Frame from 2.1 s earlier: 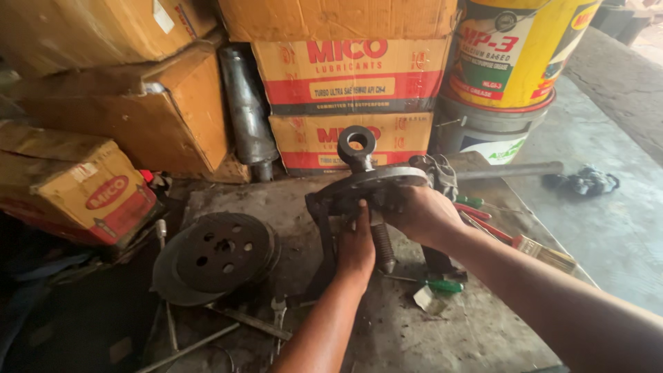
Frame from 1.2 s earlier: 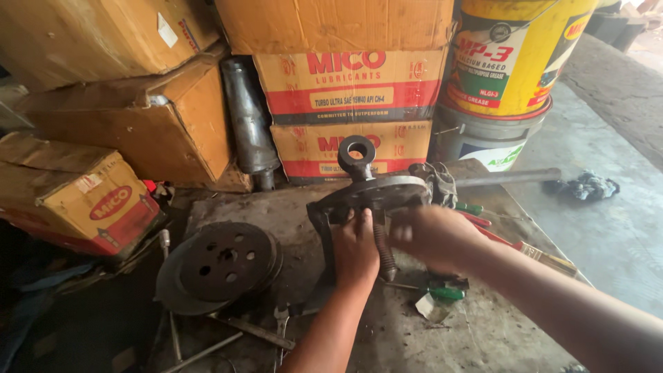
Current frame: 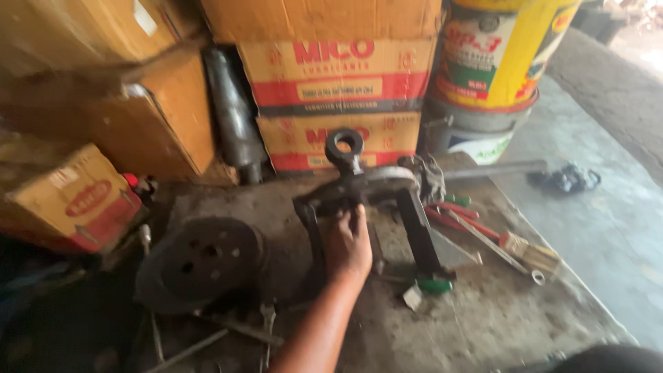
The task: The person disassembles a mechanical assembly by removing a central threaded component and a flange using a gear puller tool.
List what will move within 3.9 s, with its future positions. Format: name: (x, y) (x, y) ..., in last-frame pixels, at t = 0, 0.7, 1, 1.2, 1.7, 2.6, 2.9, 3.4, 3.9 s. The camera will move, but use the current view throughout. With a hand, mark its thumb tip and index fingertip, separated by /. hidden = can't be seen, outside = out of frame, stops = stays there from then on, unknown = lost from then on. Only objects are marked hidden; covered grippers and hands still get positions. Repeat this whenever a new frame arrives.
gear puller's threaded screw with ring head: (350, 173) (345, 171) (329, 168) (345, 171) (345, 172) (350, 170) stops
left hand: (360, 207)/(361, 210) (358, 208)/(356, 212) (355, 206)/(358, 219) (359, 204)/(358, 208) (353, 206)/(357, 206) (358, 212)/(365, 230) (356, 213)/(365, 222) (356, 211)/(371, 228) (350, 205)/(363, 215)
right hand: (403, 270)/(396, 258) (400, 282)/(391, 268) (392, 362)/(369, 345) (373, 354)/(345, 342) (364, 218)/(359, 202) (368, 232)/(368, 218) (366, 243)/(364, 229) (368, 252)/(363, 235) (375, 266)/(359, 251)

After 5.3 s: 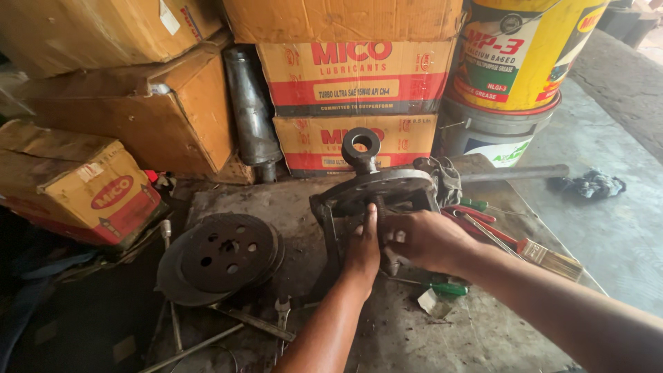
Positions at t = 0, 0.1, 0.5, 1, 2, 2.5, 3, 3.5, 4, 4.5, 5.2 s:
right hand: (388, 247)/(382, 233) (394, 242)/(390, 230) (384, 242)/(385, 233) (388, 248)/(402, 237) (385, 232)/(385, 219) (384, 237)/(385, 224) (385, 249)/(391, 235) (386, 250)/(397, 235) (391, 241)/(401, 229) (381, 246)/(384, 237) (391, 250)/(401, 236)

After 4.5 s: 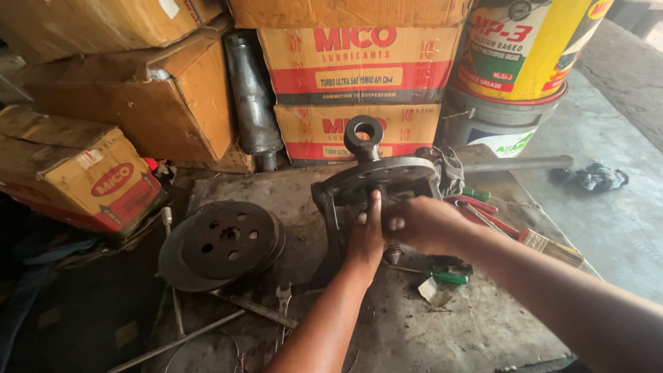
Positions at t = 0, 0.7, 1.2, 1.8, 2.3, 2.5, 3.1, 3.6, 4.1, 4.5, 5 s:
left hand: (375, 195)/(384, 209) (377, 194)/(386, 204) (375, 194)/(385, 211) (377, 196)/(384, 205) (374, 195)/(386, 211) (372, 197)/(379, 203) (379, 211)/(381, 219) (386, 216)/(386, 234) (392, 216)/(380, 227) (402, 217)/(387, 222) (400, 216)/(393, 218)
right hand: (384, 237)/(386, 227) (394, 240)/(404, 227) (392, 241)/(398, 233) (383, 243)/(382, 227) (388, 240)/(389, 229) (388, 241)/(386, 221) (394, 206)/(400, 200) (397, 204)/(395, 193) (395, 206)/(394, 195) (395, 202)/(392, 191) (395, 206)/(397, 198)

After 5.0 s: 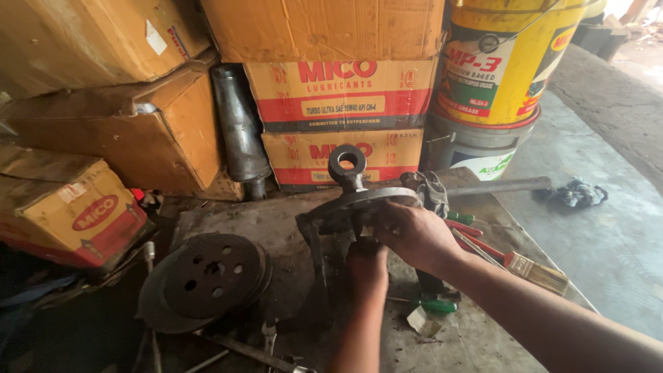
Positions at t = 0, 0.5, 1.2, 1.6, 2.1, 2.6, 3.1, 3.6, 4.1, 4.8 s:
left hand: (384, 238)/(377, 240) (381, 238)/(386, 244) (365, 231)/(357, 233) (370, 228)/(370, 229) (369, 232)/(366, 237) (361, 229)/(363, 237) (373, 232)/(359, 228) (363, 230)/(367, 240) (367, 228)/(360, 241) (377, 235)/(372, 242)
right hand: (377, 230)/(378, 222) (370, 235)/(375, 225) (372, 231)/(371, 219) (376, 234)/(364, 221) (378, 227)/(375, 209) (376, 232)/(377, 213) (380, 232)/(378, 214) (385, 233)/(382, 218) stops

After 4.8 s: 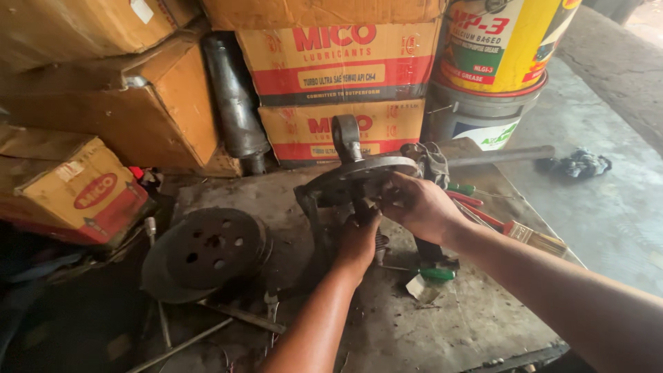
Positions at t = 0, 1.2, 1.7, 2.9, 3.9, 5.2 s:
left hand: (378, 211)/(373, 218) (381, 216)/(375, 221) (368, 208)/(373, 224) (370, 206)/(356, 200) (378, 209)/(363, 218) (375, 214)/(358, 217)

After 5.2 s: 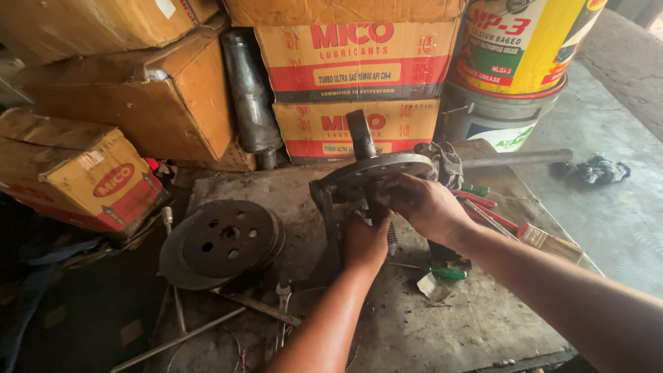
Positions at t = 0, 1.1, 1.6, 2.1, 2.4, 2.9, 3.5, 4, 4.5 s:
left hand: (390, 211)/(372, 214) (388, 205)/(376, 210) (377, 200)/(386, 210) (393, 206)/(371, 195) (383, 202)/(379, 211) (393, 211)/(362, 198) (384, 203)/(389, 216) (389, 212)/(373, 213) (396, 201)/(386, 204)

